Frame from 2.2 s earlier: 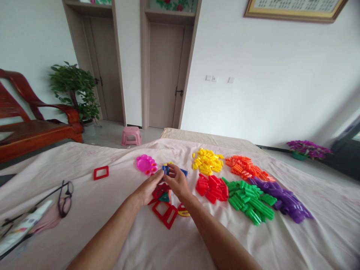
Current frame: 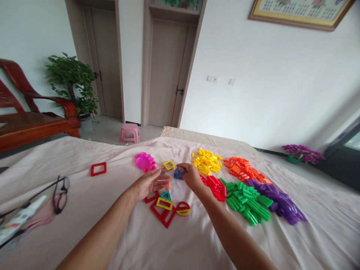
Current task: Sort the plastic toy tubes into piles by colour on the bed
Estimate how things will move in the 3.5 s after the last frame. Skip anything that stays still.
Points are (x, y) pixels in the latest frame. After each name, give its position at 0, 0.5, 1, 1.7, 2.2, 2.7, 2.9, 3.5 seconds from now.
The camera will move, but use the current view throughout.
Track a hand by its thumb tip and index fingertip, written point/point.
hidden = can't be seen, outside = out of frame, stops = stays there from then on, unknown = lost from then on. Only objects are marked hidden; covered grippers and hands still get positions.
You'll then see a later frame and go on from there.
stack of blue square tiles: (179, 173) (170, 174) (179, 171) stops
red square tile: (151, 197) (151, 197) (151, 197) (151, 197) (151, 197) (151, 197) (152, 196) (162, 201)
yellow rectangular tile: (164, 204) (164, 204) (164, 204) (164, 204) (164, 206) (167, 197) (172, 191) (174, 189)
teal triangle tile: (166, 196) (166, 196) (166, 196) (166, 196) (166, 200) (171, 198) (177, 193) (180, 192)
right hand: (180, 168)/(175, 166) (172, 180)/(164, 169) (177, 179)/(176, 167) (177, 179)/(174, 165) (170, 198)/(168, 196) (166, 205)/(166, 197) (171, 198)/(171, 194) (171, 195)/(172, 194)

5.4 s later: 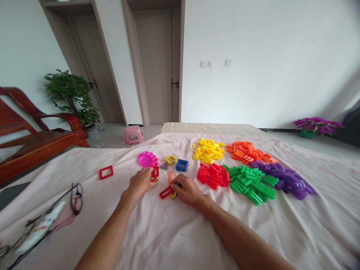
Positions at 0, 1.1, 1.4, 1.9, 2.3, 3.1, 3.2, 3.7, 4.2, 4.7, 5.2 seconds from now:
stack of blue square tiles: (182, 165) (182, 165) (182, 165) (182, 165) (182, 165) (179, 166) (179, 166) (182, 153) stops
yellow square tile: (170, 160) (170, 160) (170, 160) (170, 160) (170, 160) (170, 160) (170, 160) (170, 160) (169, 161) (176, 165) (176, 163)
red square tile: (106, 173) (138, 178) (147, 179) (151, 185) (153, 187) (151, 186) (151, 186) (151, 186) (151, 186) (151, 186) (147, 186)
stack of red square tiles: (153, 178) (148, 183) (148, 183) (152, 188) (154, 190) (151, 189) (151, 189) (151, 189) (151, 189) (151, 189) (148, 189)
right hand: (173, 185)/(171, 187) (177, 176)/(174, 184) (176, 176)/(174, 185) (176, 177)/(175, 185) (177, 176)/(175, 184) (182, 173)/(177, 161) (182, 172)/(178, 160) (184, 159)/(181, 149) (173, 165)/(164, 157) (175, 167)/(176, 162) (149, 197)/(147, 179)

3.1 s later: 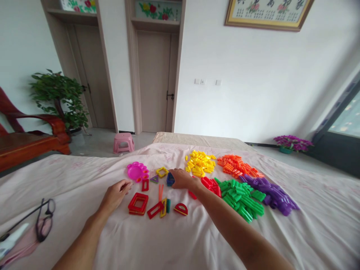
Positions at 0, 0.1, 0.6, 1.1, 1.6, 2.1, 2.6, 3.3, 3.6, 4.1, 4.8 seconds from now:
stack of blue square tiles: (170, 179) (171, 179) (174, 165) stops
yellow square tile: (162, 173) (162, 173) (162, 173) (160, 173) (167, 178) (168, 177) (168, 177) (168, 177) (168, 177) (168, 176) (174, 176)
red square tile: (138, 202) (138, 202) (138, 202) (138, 202) (138, 202) (135, 202) (167, 178) (171, 187) stops
stack of red square tiles: (138, 205) (138, 205) (138, 205) (138, 205) (138, 205) (135, 205) (167, 181) (171, 188) stops
right hand: (173, 186)/(168, 173) (173, 185)/(169, 172) (176, 172)/(174, 161) (164, 178)/(156, 169) (166, 181)/(167, 175) (136, 216)/(136, 194) (167, 190)/(166, 174) (171, 198)/(166, 181) (174, 197)/(166, 181) (172, 176)/(172, 178) (170, 195)/(168, 192)

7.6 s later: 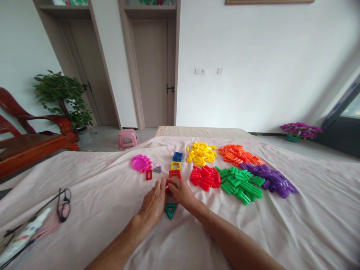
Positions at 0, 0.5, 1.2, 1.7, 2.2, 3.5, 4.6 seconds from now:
red rectangular tile: (167, 187) (171, 182) (170, 183) (167, 184) (165, 186) hidden (179, 152)
red rectangular tile: (149, 175) (149, 176) (159, 182) (165, 185) (163, 185) hidden (179, 152)
left hand: (164, 191)/(166, 180) (153, 179)/(153, 174) (164, 183)/(165, 179) (169, 185)/(170, 181) (166, 189)/(166, 179) (151, 181)/(155, 179) (157, 188)/(163, 189)
right hand: (169, 186)/(167, 191) (176, 179)/(172, 176) (174, 178)/(170, 174) (173, 184)/(168, 181) (170, 187)/(165, 181) unknown

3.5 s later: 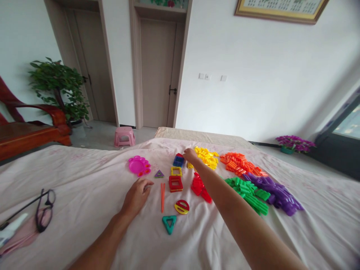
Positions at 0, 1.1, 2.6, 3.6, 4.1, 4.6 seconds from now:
teal triangle tile: (169, 223) (169, 223) (168, 221) (185, 179) stops
thin orange stick: (163, 197) (163, 197) (159, 188) (157, 187) hidden hidden
left hand: (149, 187)/(153, 185) (155, 195)/(162, 197) (154, 192)/(156, 192) (154, 189)/(158, 183) (174, 190)/(175, 180) (171, 184)/(170, 174)

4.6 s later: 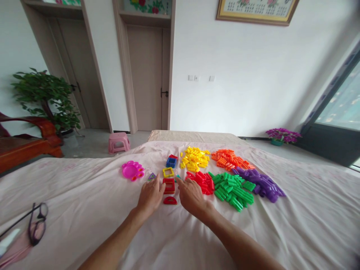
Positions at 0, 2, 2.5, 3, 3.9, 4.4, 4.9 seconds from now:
pink paw-shaped plastic dish: (132, 170) (133, 169) (140, 166) (146, 164) stops
left hand: (163, 185)/(162, 175) (143, 176)/(138, 169) unknown
right hand: (182, 190)/(176, 179) (187, 203)/(175, 199) (188, 201)/(178, 199) (185, 205)/(177, 205) (185, 205)/(175, 201) (241, 171)/(234, 167) unknown

